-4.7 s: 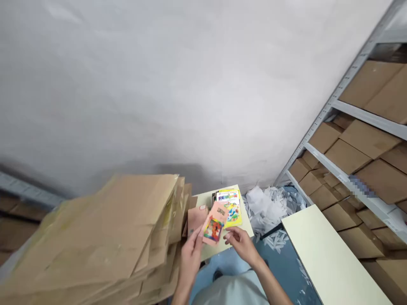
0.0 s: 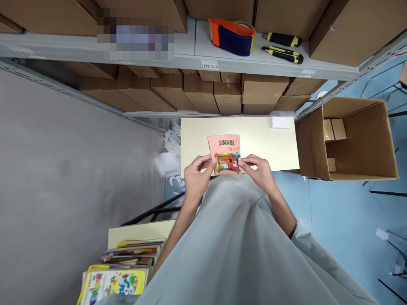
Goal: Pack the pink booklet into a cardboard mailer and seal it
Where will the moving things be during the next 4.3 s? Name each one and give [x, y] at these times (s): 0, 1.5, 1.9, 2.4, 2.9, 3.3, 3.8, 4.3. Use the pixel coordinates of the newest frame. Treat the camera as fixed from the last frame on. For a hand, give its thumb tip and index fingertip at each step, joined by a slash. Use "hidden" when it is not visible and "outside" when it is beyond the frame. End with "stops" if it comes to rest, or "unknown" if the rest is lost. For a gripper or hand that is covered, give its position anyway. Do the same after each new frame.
pink booklet: [226, 155] [226, 168] [220, 169] [218, 163] [219, 166] [222, 165] stops
left hand: [217, 160]/[215, 158] [215, 170]/[222, 169] [217, 169]/[219, 166] [208, 168]/[209, 164] [211, 169]/[211, 164] [213, 171]/[213, 166] [213, 169]/[212, 164] [214, 168]/[213, 164]
right hand: [237, 163]/[235, 164] [235, 174]/[233, 173] [222, 179]/[226, 180] [227, 168]/[232, 170] [229, 173]/[233, 175] [235, 170]/[235, 171] [235, 171]/[233, 173] [236, 171]/[233, 173]

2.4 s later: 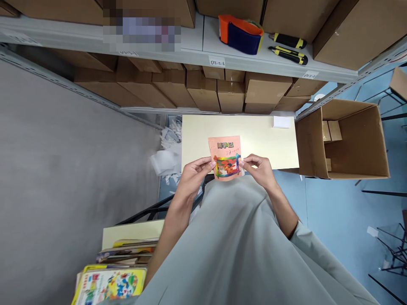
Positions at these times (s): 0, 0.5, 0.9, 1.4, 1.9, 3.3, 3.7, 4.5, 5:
pink booklet: [226, 158] [228, 160] [231, 160] [231, 159] [231, 159] [216, 143] [204, 141] [218, 130] [220, 131]
left hand: [218, 162]/[216, 159] [221, 163]/[218, 159] [223, 165]/[221, 161] [223, 163]/[220, 159] [223, 162]/[220, 159] [207, 144]/[209, 145] [192, 142]/[197, 143] [219, 130]/[213, 130] [222, 130]/[216, 131]
right hand: [237, 163]/[239, 165] [240, 166]/[241, 170] [244, 164]/[242, 166] [245, 165]/[241, 168] [245, 165]/[240, 168] [221, 151]/[225, 155] [212, 144]/[216, 149] [152, 180]/[144, 186] [171, 169]/[167, 172]

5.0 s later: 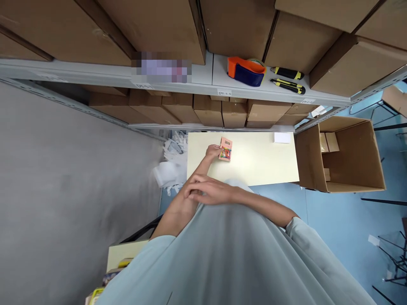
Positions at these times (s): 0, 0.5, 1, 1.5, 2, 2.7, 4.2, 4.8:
pink booklet: [225, 149] [229, 150] [232, 148] [228, 150] [232, 145] [226, 152] [255, 160] [250, 163]
left hand: [227, 149]/[221, 149] [231, 148]/[226, 149] [228, 148]/[226, 149] [222, 153]/[218, 153] [231, 156]/[231, 152] [220, 157]/[221, 160] [239, 162]/[241, 162] [244, 167]/[239, 163]
right hand: [188, 198]/[183, 200] [195, 194]/[192, 196] [239, 154]/[244, 145] [239, 152]/[240, 150] [231, 152]/[231, 151] [239, 154]/[240, 148] [263, 159]/[256, 161] [259, 168]/[254, 166]

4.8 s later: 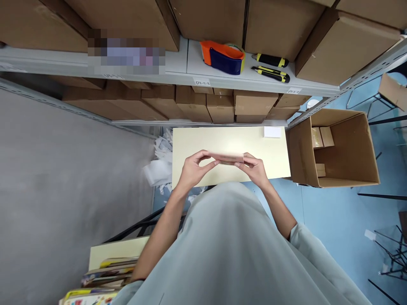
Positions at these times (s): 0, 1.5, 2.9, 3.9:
pink booklet: [227, 158] [182, 147] [186, 141] [186, 141]
left hand: [219, 161]/[215, 158] [172, 157]/[172, 149] [164, 171]/[165, 171] [170, 169]/[172, 171]
right hand: [235, 163]/[231, 160] [182, 152]/[185, 147] [157, 162]/[158, 162] [170, 158]/[171, 156]

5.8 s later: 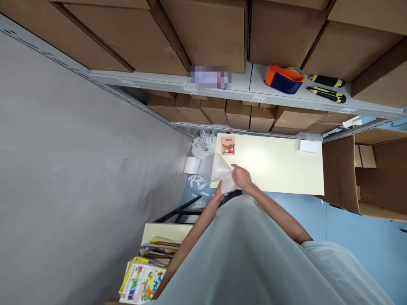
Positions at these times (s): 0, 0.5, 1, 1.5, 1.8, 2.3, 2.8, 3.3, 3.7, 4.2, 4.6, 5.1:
pink booklet: [228, 146] [228, 146] [228, 146] [228, 146] [228, 146] [228, 146] [227, 145] [252, 150] [268, 167] [269, 166] stops
white foam wrapping sheet: [218, 171] [234, 167] [242, 166] [254, 168] [252, 170] [249, 167] [249, 167] [249, 167] [249, 167] [254, 166] stops
right hand: [234, 173]/[231, 164] [253, 164]/[250, 164] [264, 164]/[264, 169] [282, 166]/[283, 172] [280, 167]/[282, 169] [239, 159]/[238, 156] [231, 163]/[229, 157] [263, 171]/[264, 166] [278, 170]/[278, 167] [278, 168]/[276, 168] [278, 168]/[276, 168] [275, 166]/[275, 167]

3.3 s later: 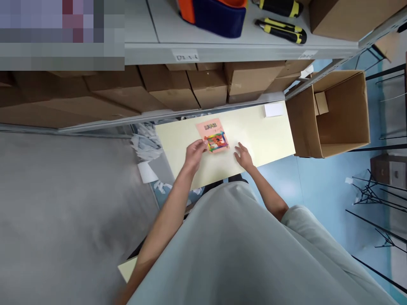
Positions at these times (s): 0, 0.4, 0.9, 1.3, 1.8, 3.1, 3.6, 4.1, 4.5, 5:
pink booklet: [213, 136] [237, 147] [238, 145] [238, 145] [239, 144] [230, 147] [234, 146] stops
white foam wrapping sheet: [213, 151] [213, 151] [223, 150] [225, 149] [225, 149] [218, 153] [229, 148] [240, 151] stops
yellow and black utility knife: [282, 30] [282, 30] [282, 30] [282, 30] [282, 30] [282, 30] [282, 30] [282, 30] [282, 30] [278, 64]
left hand: [207, 140]/[207, 142] [236, 149]/[234, 152] [236, 147]/[233, 148] [233, 150]/[233, 150] [236, 149]/[234, 144] [221, 150]/[221, 150] [225, 153]/[224, 152] [243, 106]/[246, 105] [271, 48]/[277, 49] [227, 122]/[231, 120]
right hand: [235, 153]/[233, 147] [250, 147]/[249, 143] [249, 143]/[247, 144] [249, 144]/[248, 145] [246, 144]/[246, 145] [236, 147]/[237, 147] [242, 147]/[242, 146] [271, 95]/[268, 92] [283, 38]/[281, 25] [278, 76]/[279, 66]

